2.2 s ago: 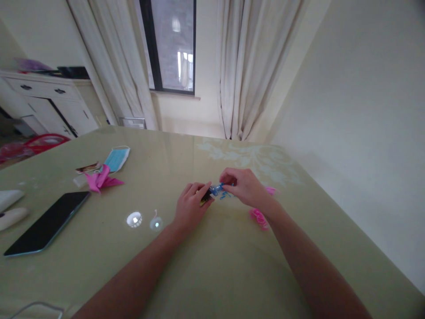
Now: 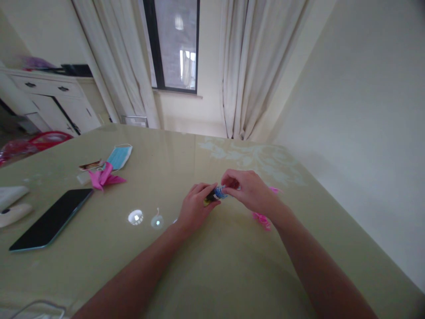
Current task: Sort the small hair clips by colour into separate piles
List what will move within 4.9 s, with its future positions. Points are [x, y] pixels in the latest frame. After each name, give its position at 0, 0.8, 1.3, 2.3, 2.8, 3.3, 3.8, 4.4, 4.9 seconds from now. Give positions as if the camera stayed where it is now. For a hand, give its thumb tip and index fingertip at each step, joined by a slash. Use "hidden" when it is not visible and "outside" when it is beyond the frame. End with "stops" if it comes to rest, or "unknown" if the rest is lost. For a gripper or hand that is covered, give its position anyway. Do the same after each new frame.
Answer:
bunch of blue hair bands: [221, 192] [227, 190] [226, 192] [232, 193] stops
right hand: [224, 189]/[223, 189] [228, 195]/[223, 193] [225, 200]/[220, 192] [219, 178]/[216, 177] [223, 183]/[219, 187] [227, 174]/[223, 174] [240, 189]/[235, 188] [241, 185]/[231, 182] [243, 183]/[233, 180]

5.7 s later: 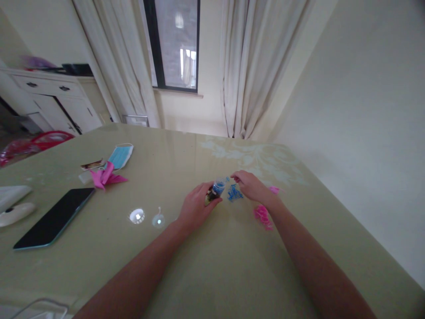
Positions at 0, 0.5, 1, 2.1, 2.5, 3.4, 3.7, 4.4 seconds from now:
bunch of blue hair bands: [234, 192] [235, 194] [232, 195] [224, 184] [224, 184] [224, 185] [222, 184] [240, 201]
right hand: [239, 182]/[229, 180] [239, 184]/[231, 184] [234, 199]/[229, 196] [225, 180]/[225, 184] [227, 181]/[223, 185] [227, 184]/[228, 184] [228, 182]/[223, 184] [230, 179]/[224, 180]

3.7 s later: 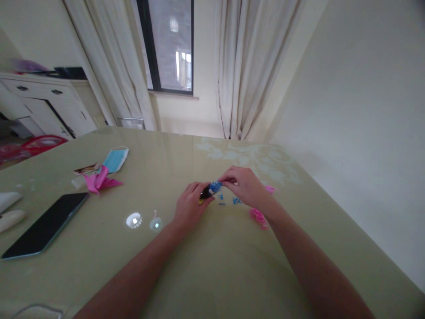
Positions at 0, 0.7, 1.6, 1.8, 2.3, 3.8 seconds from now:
bunch of blue hair bands: [218, 185] [235, 201] [235, 201] [235, 201] [230, 200] [225, 198]
right hand: [224, 182]/[219, 185] [225, 179]/[219, 181] [234, 186]/[233, 186] [240, 206]/[236, 195] [238, 204]/[231, 195] [228, 190]/[219, 191]

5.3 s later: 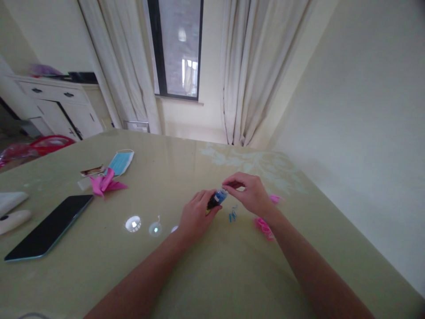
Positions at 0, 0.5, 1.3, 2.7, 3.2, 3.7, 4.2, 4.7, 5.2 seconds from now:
small clear jar of coloured hair bands: [216, 199] [216, 199] [216, 200] [216, 198] [216, 200] [217, 200] [217, 200] [219, 203] [229, 209]
bunch of blue hair bands: [232, 215] [232, 215] [232, 215] hidden [234, 190] [228, 193] hidden hidden hidden
left hand: [218, 205]/[217, 192] [217, 205]/[217, 192] [218, 205]/[218, 192] [218, 204]/[216, 191] [218, 205]/[218, 192] [218, 205]/[218, 193] [218, 206]/[218, 193] [222, 209]/[222, 196] [232, 216]/[231, 203]
right hand: [223, 186]/[223, 187] [226, 188]/[221, 193] [233, 181]/[229, 181] [231, 216]/[235, 214] [233, 192]/[234, 193] [229, 188]/[227, 190] [236, 187]/[231, 189] [232, 201]/[224, 198] [231, 206]/[230, 191]

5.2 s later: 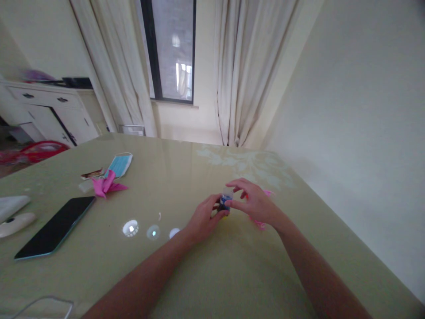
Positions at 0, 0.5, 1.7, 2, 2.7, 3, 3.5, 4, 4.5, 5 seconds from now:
small clear jar of coloured hair bands: [224, 205] [266, 192] [266, 192] [265, 194] [249, 200] [248, 202] [239, 206] [234, 208] stops
bunch of pink hair bands: [258, 223] [258, 223] [262, 223] [246, 214] [215, 197] [212, 197] [215, 198] [215, 197] [227, 199] [229, 199]
left hand: [228, 211]/[227, 199] [237, 224]/[234, 205] [259, 221]/[258, 211] [252, 219]/[250, 219] [209, 191]/[210, 188] [206, 191]/[204, 189] [207, 192]/[209, 195] [210, 185]/[207, 188] [220, 198]/[221, 200] [221, 203]/[228, 201]
right hand: [227, 201]/[226, 188] [270, 180]/[269, 178] [271, 180]/[269, 179] [270, 181]/[268, 180] [248, 192]/[249, 188] [246, 194]/[248, 189] [236, 206]/[237, 198] [230, 209]/[231, 199] stops

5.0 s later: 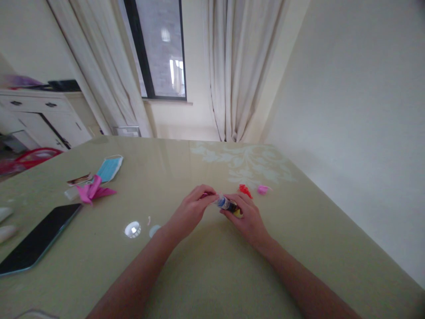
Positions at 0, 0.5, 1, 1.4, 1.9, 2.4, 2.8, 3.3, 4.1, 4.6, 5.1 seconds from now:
small clear jar of coloured hair bands: [228, 206] [229, 207] [231, 197] [231, 198] [229, 199] [233, 202] stops
bunch of pink hair bands: [216, 198] [216, 201] [206, 196] [206, 196] [203, 193] [214, 196] [218, 199] stops
left hand: [214, 202]/[222, 200] [216, 203]/[220, 200] [203, 198]/[203, 194] [200, 197]/[203, 200] [193, 184]/[194, 185] [208, 193]/[211, 194] [214, 199]/[219, 199] [214, 200]/[218, 201] [216, 197]/[215, 198] stops
right hand: [222, 209]/[222, 197] [221, 211]/[221, 199] [227, 200]/[230, 192] [227, 201]/[229, 192] [225, 203]/[227, 193] [227, 204]/[227, 194] [227, 206]/[225, 196] stops

